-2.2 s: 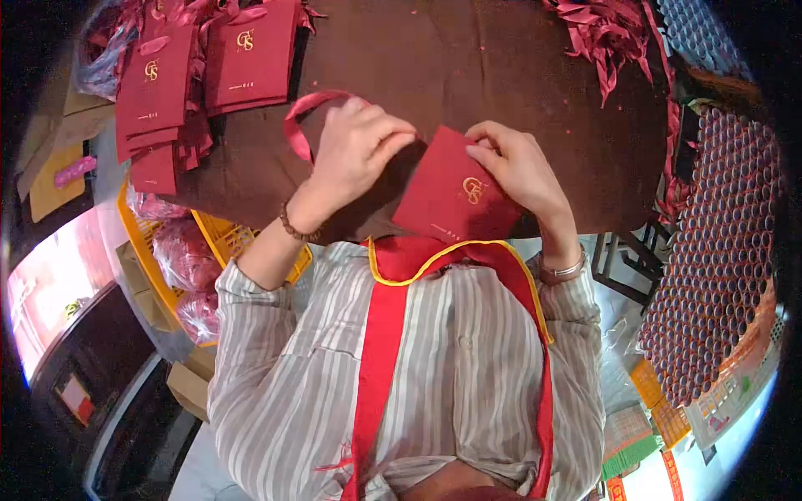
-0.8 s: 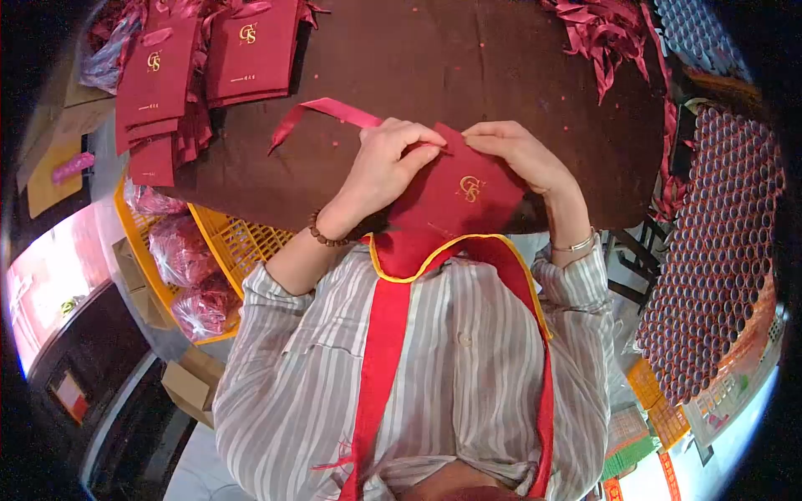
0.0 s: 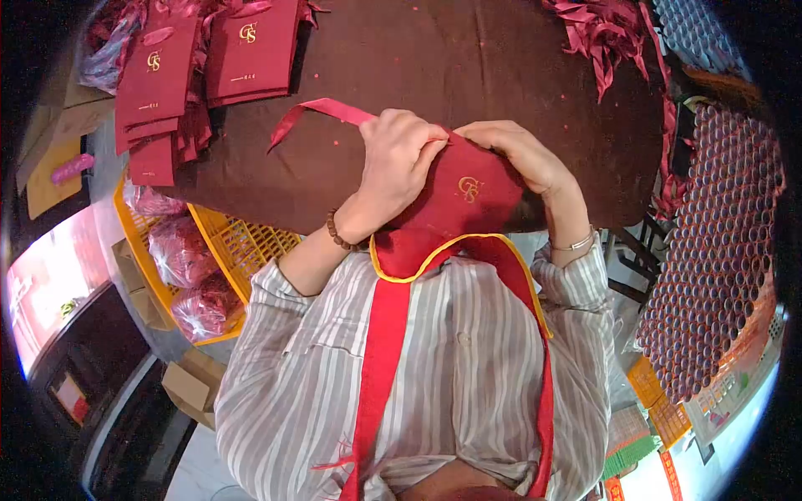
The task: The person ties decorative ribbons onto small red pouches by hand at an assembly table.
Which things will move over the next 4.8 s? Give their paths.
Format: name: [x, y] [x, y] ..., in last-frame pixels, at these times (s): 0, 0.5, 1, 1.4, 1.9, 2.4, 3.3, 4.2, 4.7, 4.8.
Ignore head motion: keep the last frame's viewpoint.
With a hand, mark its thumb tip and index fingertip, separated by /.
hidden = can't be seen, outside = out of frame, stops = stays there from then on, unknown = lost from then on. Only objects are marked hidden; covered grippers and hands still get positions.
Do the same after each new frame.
small red paper pouch with gold logo: [456, 189] [455, 190] [457, 192] [457, 191] [457, 193] [458, 194] [460, 198] [441, 208] stops
red satin ribbon: [338, 110] [330, 108] [336, 115] [338, 116] [338, 117] [338, 120] [339, 125] [382, 162] [377, 164] [377, 166]
left hand: [441, 143]/[439, 139] [432, 137]/[428, 137] [443, 150]/[440, 146] [442, 147]/[440, 148] [443, 153]/[440, 151] [449, 151]/[447, 148] [452, 160]/[452, 154] [435, 152]/[432, 153] [422, 164]/[433, 164] [422, 161]/[429, 164]
right hand: [473, 136]/[454, 142] [464, 148]/[448, 145] [469, 138]/[455, 148] [468, 140]/[455, 148] [472, 145]/[452, 145] [472, 147]/[453, 147] [470, 148]/[459, 143] [451, 172]/[452, 160] [447, 179]/[447, 166] [447, 180]/[446, 166]

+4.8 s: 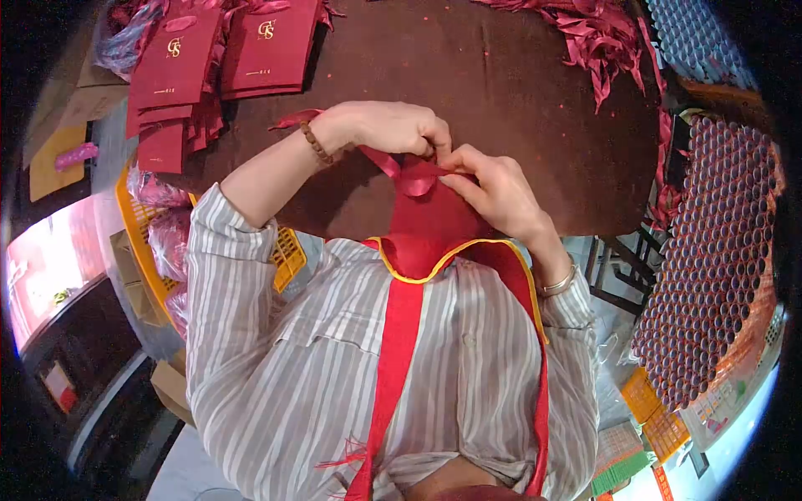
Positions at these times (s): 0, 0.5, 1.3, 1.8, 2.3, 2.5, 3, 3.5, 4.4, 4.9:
small red paper pouch with gold logo: [441, 205] [438, 210] [441, 201] [445, 200] [448, 199] [445, 195] [443, 189] [429, 185] [439, 207] [438, 209]
red satin ribbon: [383, 162] [379, 163] [396, 178] [327, 141] [324, 143] [321, 142] [376, 154] [392, 146] [374, 156] [368, 162]
left hand: [426, 159]/[433, 163] [433, 167]/[428, 168] [458, 80]/[455, 87] [439, 139]/[435, 133] [429, 143]/[432, 136] [414, 153]/[418, 120] [287, 192]/[314, 154] [342, 132]/[359, 133] [433, 170]/[434, 163] [436, 174]/[435, 164]
right hand: [450, 177]/[449, 165] [448, 179]/[444, 163] [449, 169]/[447, 154] [455, 163]/[453, 148] [491, 188]/[492, 171] [490, 181]/[489, 167] [486, 167]/[482, 157] [468, 158]/[467, 143] [469, 176]/[471, 157] [469, 167]/[465, 174]

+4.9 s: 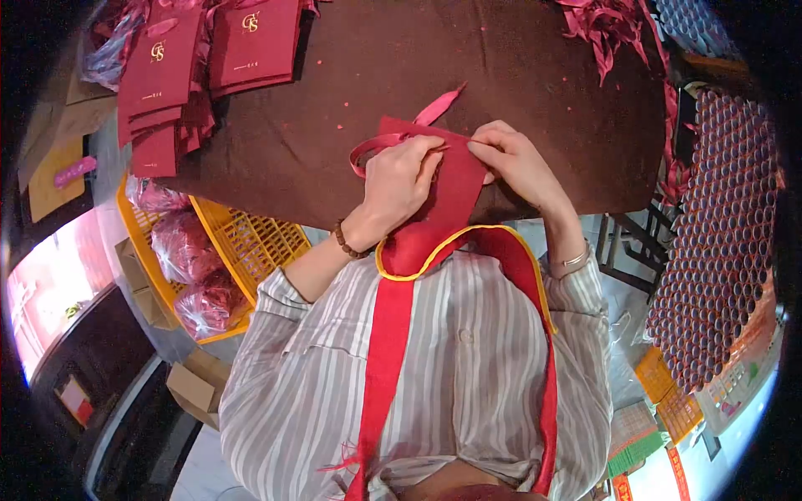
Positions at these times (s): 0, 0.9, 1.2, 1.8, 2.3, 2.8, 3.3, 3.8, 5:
small red paper pouch with gold logo: [444, 192] [455, 195] [457, 196] [464, 200] [469, 198] [486, 199] [483, 199] [481, 198] [467, 208]
red satin ribbon: [366, 148] [364, 151] [370, 149] [375, 143] [379, 143] [399, 138] [407, 136] [402, 137] [387, 144]
left hand: [438, 155]/[437, 145] [454, 155]/[445, 157] [454, 155]/[453, 150] [454, 168]/[451, 171] [463, 165]/[464, 158] [484, 177]/[482, 168] [479, 181]/[488, 168] [480, 169]/[481, 166] [469, 177]/[470, 172]
right hand: [473, 146]/[469, 154] [475, 157]/[468, 156] [474, 164]/[466, 151] [475, 170]/[470, 157] [483, 167]/[477, 155] [497, 179]/[498, 178] [499, 174]/[495, 171] [498, 178]/[501, 161] [489, 184]/[490, 168]

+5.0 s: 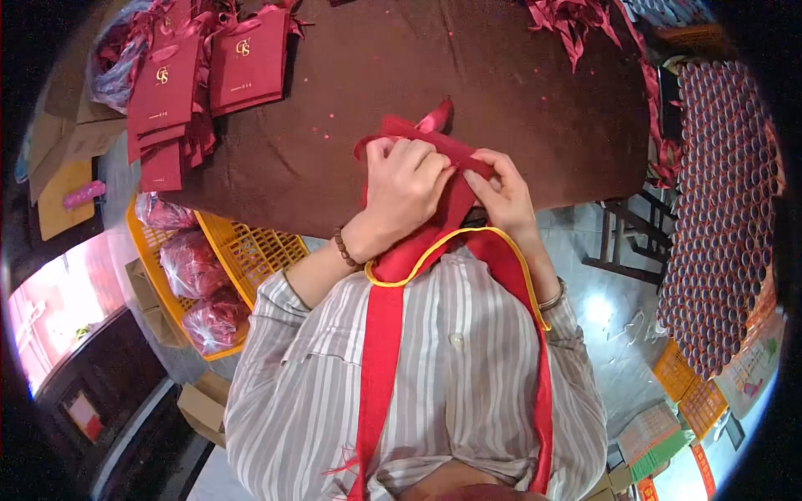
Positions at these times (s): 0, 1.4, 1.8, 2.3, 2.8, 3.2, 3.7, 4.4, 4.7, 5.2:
small red paper pouch with gold logo: [450, 202] [409, 193] [399, 190] [411, 180] [408, 170] [437, 133] [428, 132] [425, 149] [434, 148] [423, 141]
red satin ribbon: [365, 144] [403, 187] [433, 167] [428, 149] [433, 137] [505, 102] [385, 64] [476, 71] [478, 70] [387, 74]
left hand: [445, 169]/[444, 162] [457, 124]/[449, 129] [509, 53]/[506, 58] [436, 106]/[404, 101] [433, 73]/[421, 87] [416, 87]/[445, 108] [387, 122]/[384, 95] outside outside outside
right hand: [468, 177]/[469, 162] [455, 177]/[451, 163] [449, 179]/[445, 167] [456, 173]/[458, 154] [448, 184]/[457, 157] [495, 148]/[506, 113] [552, 110]/[558, 96] [421, 116]/[433, 85] stops

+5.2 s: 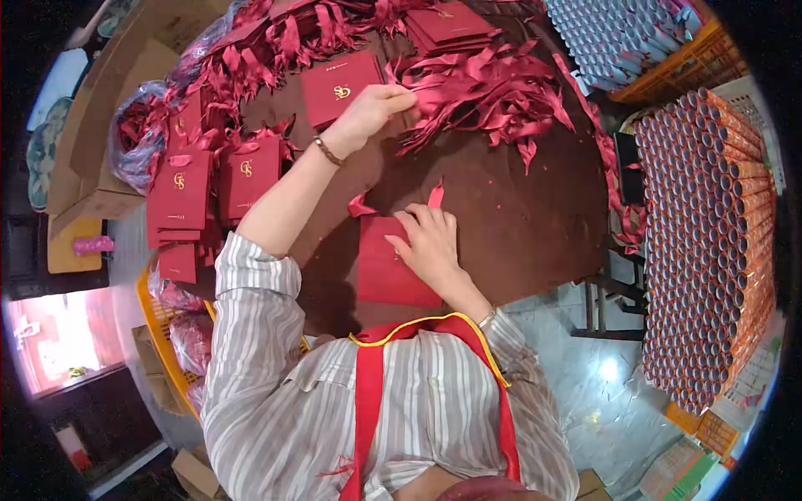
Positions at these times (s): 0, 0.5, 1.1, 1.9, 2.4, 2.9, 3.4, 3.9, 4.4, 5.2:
small red paper pouch with gold logo: [392, 263] [392, 268] [399, 275] [390, 282] [394, 288] [398, 294] [396, 293] [397, 294] [406, 294] [402, 312]
red satin ribbon: [361, 207] [361, 210] [369, 214] [365, 217] [363, 227] [362, 234] [360, 234] [359, 235] [362, 234] [364, 241]
red satin ribbon: [432, 98] [363, 154] [323, 169] [302, 220] [292, 247] [296, 248] [296, 248] [299, 247] [302, 253] [302, 238]
red satin ribbon: [441, 100] [407, 138] [426, 126] [367, 143] stops
left hand: [412, 100]/[417, 110] [327, 165]/[321, 153] [432, 106]/[431, 107] [301, 223]/[312, 221] [358, 267]/[357, 263] [374, 265]/[371, 262] [369, 261]/[368, 257] [375, 265]/[369, 268] [377, 275]/[372, 279] [378, 267]/[375, 269]
right hand: [391, 240]/[399, 215] [395, 245]/[401, 221] [413, 246]/[416, 231] [390, 255]/[401, 234] [394, 247]/[393, 252] [394, 252]/[389, 256] [391, 257]/[384, 256] [392, 256]/[386, 254] [394, 260]/[392, 257] [394, 271]/[389, 261]

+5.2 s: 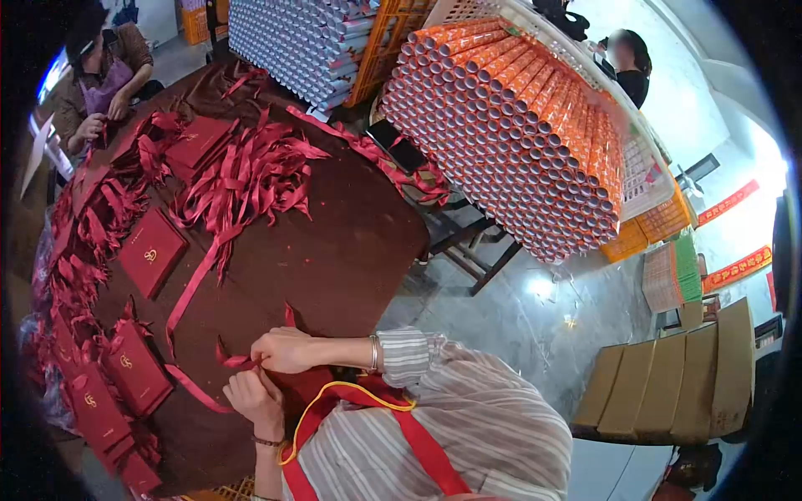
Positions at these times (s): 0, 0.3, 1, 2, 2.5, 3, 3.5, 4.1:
small red paper pouch with gold logo: [298, 388] [295, 385] [281, 391] [284, 401] [279, 398] [284, 396] [290, 380] [292, 377]
red satin ribbon: [231, 358] [231, 357] hidden [231, 392] [232, 386] [234, 378] [236, 371] [235, 366]
red satin ribbon: [194, 388] [192, 386] [229, 413] [234, 417] [241, 405] [262, 391] [257, 401] [245, 401]
left hand: [256, 370]/[255, 373] [256, 371]/[252, 368] [239, 361]/[241, 358] [264, 384]/[262, 384] [233, 321]/[235, 319] [252, 373]/[247, 368] [218, 373]/[213, 364] [206, 422]/[202, 416]
right hand: [266, 363]/[259, 360] [265, 360]/[258, 356] [264, 370]/[256, 357] [272, 383]/[262, 374] [270, 377]/[257, 368] [280, 371]/[266, 359] [303, 349]/[296, 335] [299, 344]/[304, 334]

